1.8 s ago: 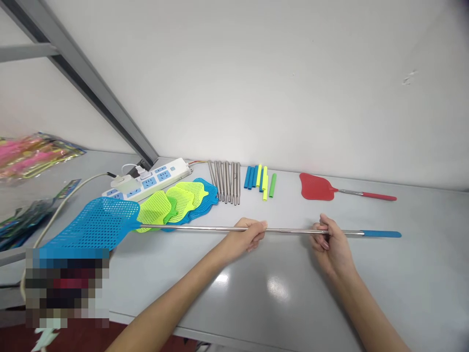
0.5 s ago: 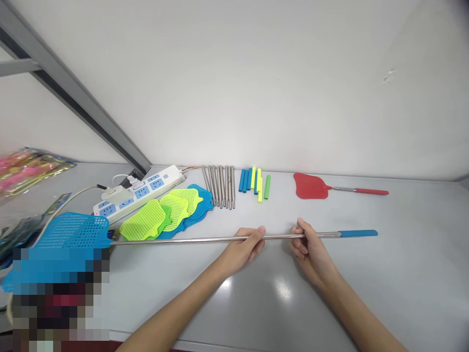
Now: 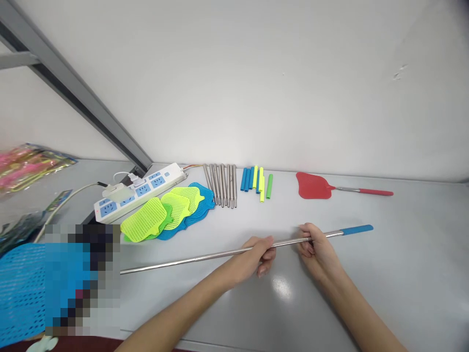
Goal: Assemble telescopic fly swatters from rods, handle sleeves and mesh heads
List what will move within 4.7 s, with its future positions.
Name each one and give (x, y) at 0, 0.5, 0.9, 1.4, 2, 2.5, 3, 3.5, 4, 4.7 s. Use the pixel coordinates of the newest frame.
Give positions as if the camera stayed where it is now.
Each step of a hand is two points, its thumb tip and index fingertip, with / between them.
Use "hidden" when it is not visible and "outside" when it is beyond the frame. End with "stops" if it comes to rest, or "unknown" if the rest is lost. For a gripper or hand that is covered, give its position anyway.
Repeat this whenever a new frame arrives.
blue telescopic fly swatter: (205, 257) (210, 239) (223, 231) (209, 235) (207, 235) (210, 231) (190, 232) (190, 226) (208, 237) (240, 213)
left hand: (272, 235)/(264, 259) (265, 230)/(251, 246) (260, 226)/(246, 241) (261, 224)/(254, 252) (262, 226)/(249, 246) (252, 220)/(239, 242) (260, 221)/(261, 243) (280, 220)/(266, 241) (304, 228)/(289, 247) (313, 213)/(305, 232)
right hand: (300, 225)/(309, 238) (312, 222)/(322, 233) (313, 222)/(322, 234) (315, 217)/(314, 232) (345, 212)/(345, 231) (348, 210)/(350, 228) (329, 214)/(330, 229) (330, 211)/(328, 227) (372, 207)/(373, 227) (324, 210)/(317, 220)

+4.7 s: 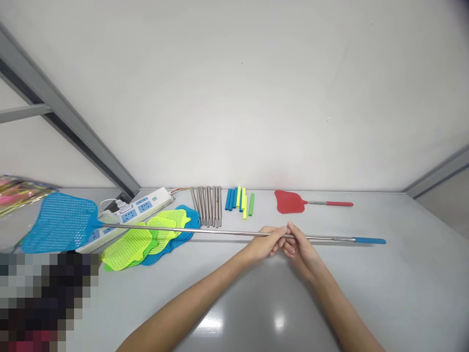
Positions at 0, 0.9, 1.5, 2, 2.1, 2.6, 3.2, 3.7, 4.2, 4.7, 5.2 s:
blue telescopic fly swatter: (224, 232) (268, 218) (288, 230) (324, 242) (323, 242) (321, 241) (241, 223) (213, 226) (234, 224) (274, 225) (283, 230)
left hand: (284, 226)/(280, 244) (221, 214)/(226, 211) (239, 223)/(246, 225) (248, 230)/(258, 227) (250, 232)/(260, 231) (251, 234)/(263, 234) (207, 218)/(214, 222) (201, 215)/(209, 222) (166, 216)/(188, 212) (193, 213)/(201, 218) (208, 221)/(215, 226)
right hand: (294, 223)/(290, 233) (328, 217)/(322, 212) (340, 229)/(342, 227) (388, 247)/(394, 250) (385, 242)/(393, 245) (376, 241)/(381, 237) (297, 223)/(291, 222) (302, 222)/(295, 219) (321, 219)/(317, 222) (314, 220)/(313, 226) (303, 221)/(296, 230)

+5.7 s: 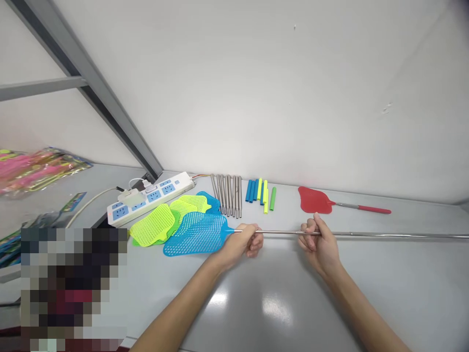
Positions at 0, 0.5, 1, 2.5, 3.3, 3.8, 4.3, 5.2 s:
blue telescopic fly swatter: (324, 234) (312, 238) (312, 240) (318, 243) (308, 241) stops
left hand: (259, 226)/(252, 243) (260, 230)/(253, 248) (265, 234)/(257, 248) (268, 235)/(266, 255) (260, 224)/(256, 242) (262, 228)/(255, 246) (267, 233)/(258, 252) (254, 222)/(259, 244)
right hand: (318, 216)/(313, 233) (308, 221)/(301, 239) (308, 224)/(302, 242) (305, 225)/(299, 245) (291, 224)/(285, 240) (287, 226)/(283, 242) (284, 230)/(281, 248) (286, 228)/(278, 244)

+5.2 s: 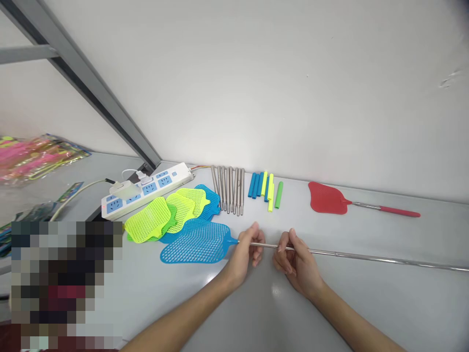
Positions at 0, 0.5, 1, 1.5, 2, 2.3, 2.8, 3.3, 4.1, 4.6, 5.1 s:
blue telescopic fly swatter: (319, 251) (322, 259) (322, 254) (325, 261) (334, 263) (337, 264) (333, 260) (323, 258) (321, 256) (329, 261) (328, 261)
left hand: (255, 224)/(260, 249) (242, 219)/(252, 240) (256, 228)/(261, 258) (239, 222)/(252, 245) (252, 227)/(259, 259) (255, 229)/(261, 261) (249, 226)/(254, 254) (235, 216)/(243, 243) (234, 217)/(244, 246) (245, 225)/(254, 255) (250, 225)/(256, 258)
right hand: (292, 231)/(282, 251) (289, 233)/(282, 254) (290, 232)/(283, 255) (290, 234)/(283, 257) (288, 235)/(282, 259) (286, 237)/(280, 261) (286, 234)/(273, 250) (283, 233)/(279, 250) (284, 236)/(290, 262) (281, 238)/(288, 266) (282, 237)/(288, 266)

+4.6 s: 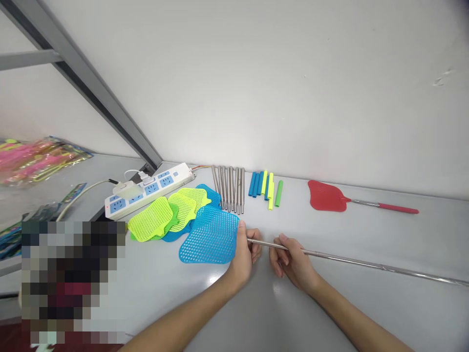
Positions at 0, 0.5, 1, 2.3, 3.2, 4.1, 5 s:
blue telescopic fly swatter: (328, 256) (327, 256) (328, 257) (332, 263) (301, 239) (311, 246) (324, 251)
left hand: (245, 222)/(255, 252) (250, 223)/(257, 255) (242, 224)/(257, 253) (251, 224)/(259, 255) (219, 201)/(226, 220) (230, 208)/(232, 222) (241, 216)/(244, 237)
right hand: (281, 235)/(288, 262) (282, 234)/(288, 262) (284, 234)/(288, 261) (285, 235)/(290, 263) (299, 227)/(303, 252) (300, 229)/(304, 256) (296, 230)/(300, 258)

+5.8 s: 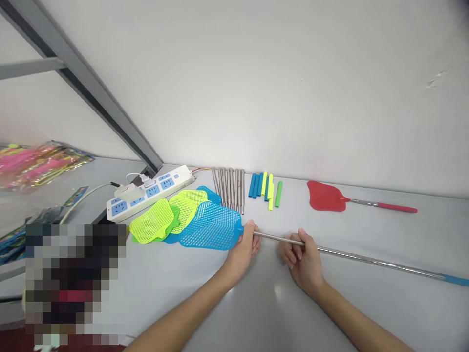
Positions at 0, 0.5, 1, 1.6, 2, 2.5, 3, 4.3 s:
blue telescopic fly swatter: (321, 248) (323, 252) (323, 254) (317, 246) (318, 244) (322, 247) (333, 258) (322, 252)
left hand: (254, 221)/(252, 247) (258, 226)/(257, 254) (256, 225)/(254, 250) (241, 211)/(242, 232) (240, 210)/(244, 226) (249, 217)/(251, 241) (261, 226)/(261, 248) (265, 226)/(271, 238)
right hand: (300, 231)/(304, 258) (295, 232)/(299, 260) (293, 232)/(297, 259) (311, 227)/(311, 251) (305, 224)/(308, 248) (315, 229)/(315, 252) (316, 236)/(314, 259) (289, 228)/(291, 254)

